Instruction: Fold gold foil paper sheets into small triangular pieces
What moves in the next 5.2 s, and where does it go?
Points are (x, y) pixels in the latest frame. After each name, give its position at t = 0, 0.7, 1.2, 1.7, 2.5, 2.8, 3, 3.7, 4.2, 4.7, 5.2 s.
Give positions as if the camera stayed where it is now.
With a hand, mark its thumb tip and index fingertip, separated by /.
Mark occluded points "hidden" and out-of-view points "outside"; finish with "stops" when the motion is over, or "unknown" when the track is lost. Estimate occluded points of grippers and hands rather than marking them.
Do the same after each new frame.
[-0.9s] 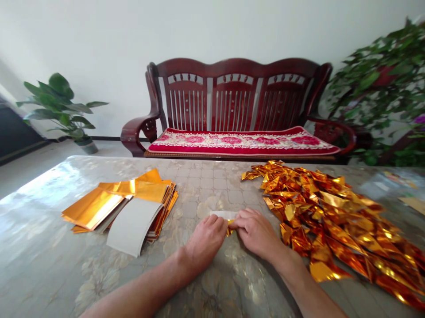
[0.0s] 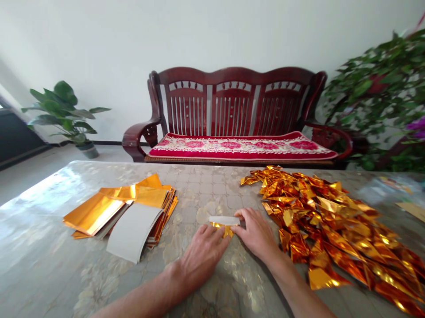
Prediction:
left hand: (224, 247)/(232, 237) (219, 228)/(217, 216) (217, 221)/(216, 220) (215, 220)/(217, 224) (212, 219)/(215, 220) (212, 219)/(214, 220) (212, 219)/(213, 220) (210, 217)/(213, 219) (211, 218)/(211, 219) (214, 222)/(214, 222) (216, 221)/(215, 225)
right hand: (235, 224)/(237, 217) (234, 226)/(233, 220) (236, 223)/(234, 223) (235, 221)/(234, 225) (236, 221)/(234, 225) (231, 220)/(233, 224) (223, 221)/(231, 223) (225, 222)/(230, 222) (225, 222)/(230, 222) (225, 223)/(229, 223) (232, 223)/(229, 224)

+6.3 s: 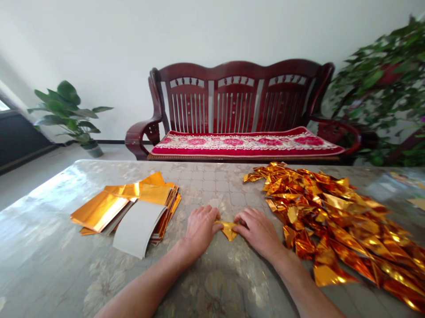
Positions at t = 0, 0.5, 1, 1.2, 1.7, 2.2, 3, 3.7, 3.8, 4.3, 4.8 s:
small folded gold foil sheet: (228, 230) (229, 232) (227, 221) (227, 221) (225, 224) (216, 226) (208, 235) (217, 230) (218, 231) (221, 230) (223, 233)
left hand: (221, 224)/(219, 220) (220, 225)/(217, 226) (221, 219)/(219, 214) (219, 220)/(220, 216) (220, 221)/(222, 224) (220, 209)/(219, 200) (225, 224)/(221, 226) (220, 212)/(228, 217) (217, 205)/(224, 212) (223, 219)/(224, 223) (226, 218)/(226, 225)
right hand: (235, 225)/(238, 224) (237, 226)/(235, 225) (239, 219)/(237, 223) (239, 219)/(237, 222) (234, 224)/(229, 221) (233, 227)/(225, 223) (225, 221)/(222, 216) (231, 214)/(230, 222) (232, 215)/(232, 222) (237, 209)/(231, 216) (230, 216)/(229, 218)

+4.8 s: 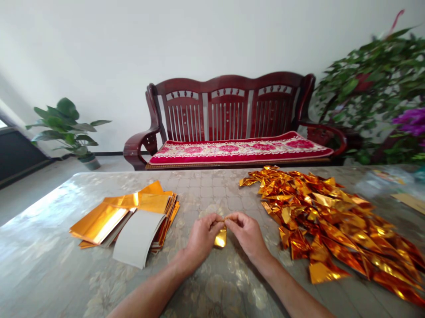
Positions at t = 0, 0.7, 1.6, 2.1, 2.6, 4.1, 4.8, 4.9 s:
small folded gold foil sheet: (221, 237) (224, 238) (222, 237) (222, 237) (221, 237) (229, 222) (225, 220) (222, 221)
left hand: (223, 222)/(224, 229) (222, 223)/(225, 227) (221, 220)/(223, 224) (220, 220)/(223, 226) (220, 218)/(224, 227) (218, 219)/(225, 216) (215, 219)/(216, 219) (213, 218)/(213, 211)
right hand: (226, 219)/(226, 222) (229, 220)/(228, 223) (225, 220)/(224, 217) (228, 223)/(223, 222) (229, 226)/(219, 218) (235, 211)/(236, 216) (235, 214)/(236, 215) (232, 218)/(234, 219)

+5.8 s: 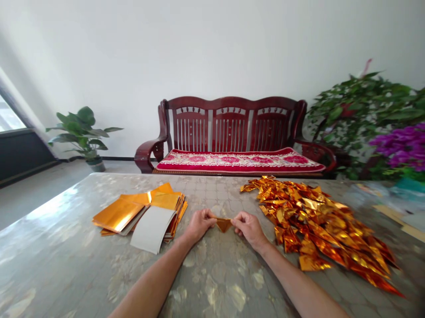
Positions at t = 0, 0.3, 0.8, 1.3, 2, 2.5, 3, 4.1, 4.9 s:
right hand: (231, 218)/(235, 224) (229, 218)/(233, 222) (233, 217)/(235, 216) (238, 213)/(235, 210) (235, 219)/(232, 219) (237, 222)/(233, 223) (238, 223)/(233, 224) (238, 221)/(233, 222) (235, 225)/(229, 223)

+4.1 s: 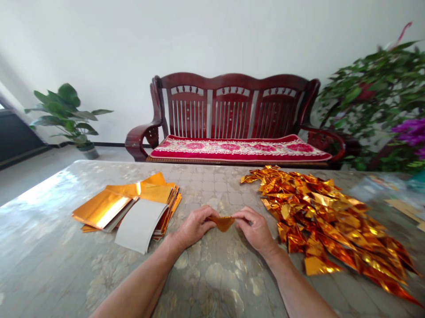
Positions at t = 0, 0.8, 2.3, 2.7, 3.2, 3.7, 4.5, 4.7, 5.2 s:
left hand: (217, 223)/(219, 221) (212, 216)/(214, 221) (218, 223)/(221, 225) (219, 224)/(225, 224) (218, 220)/(223, 223) (220, 223)/(222, 227) (222, 225)/(225, 227) (222, 224)/(225, 226) (222, 226)/(224, 231)
right hand: (237, 218)/(232, 219) (234, 222)/(227, 220) (233, 223)/(226, 225) (231, 224)/(225, 225) (230, 223)/(226, 225) (230, 224)/(226, 226) (230, 224)/(225, 228) stops

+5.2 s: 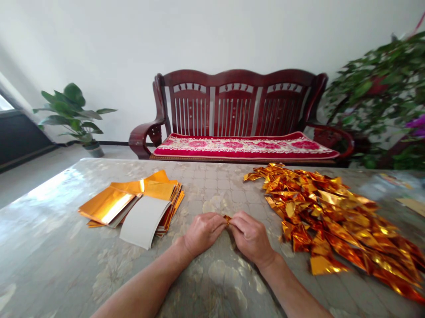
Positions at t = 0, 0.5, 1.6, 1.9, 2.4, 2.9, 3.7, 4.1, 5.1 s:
left hand: (225, 224)/(227, 228) (224, 222)/(227, 225) (223, 219)/(220, 226) (223, 221)/(219, 228) (221, 223)/(221, 230) (220, 230)/(223, 233) (219, 214)/(219, 219) (220, 217)/(225, 214) (217, 219)/(226, 220)
right hand: (232, 222)/(228, 227) (231, 220)/(228, 226) (231, 220)/(226, 219) (231, 220)/(226, 220) (232, 222)/(224, 223) (234, 224)/(227, 230) (246, 226)/(230, 211) (241, 220)/(229, 221) (240, 221)/(236, 225)

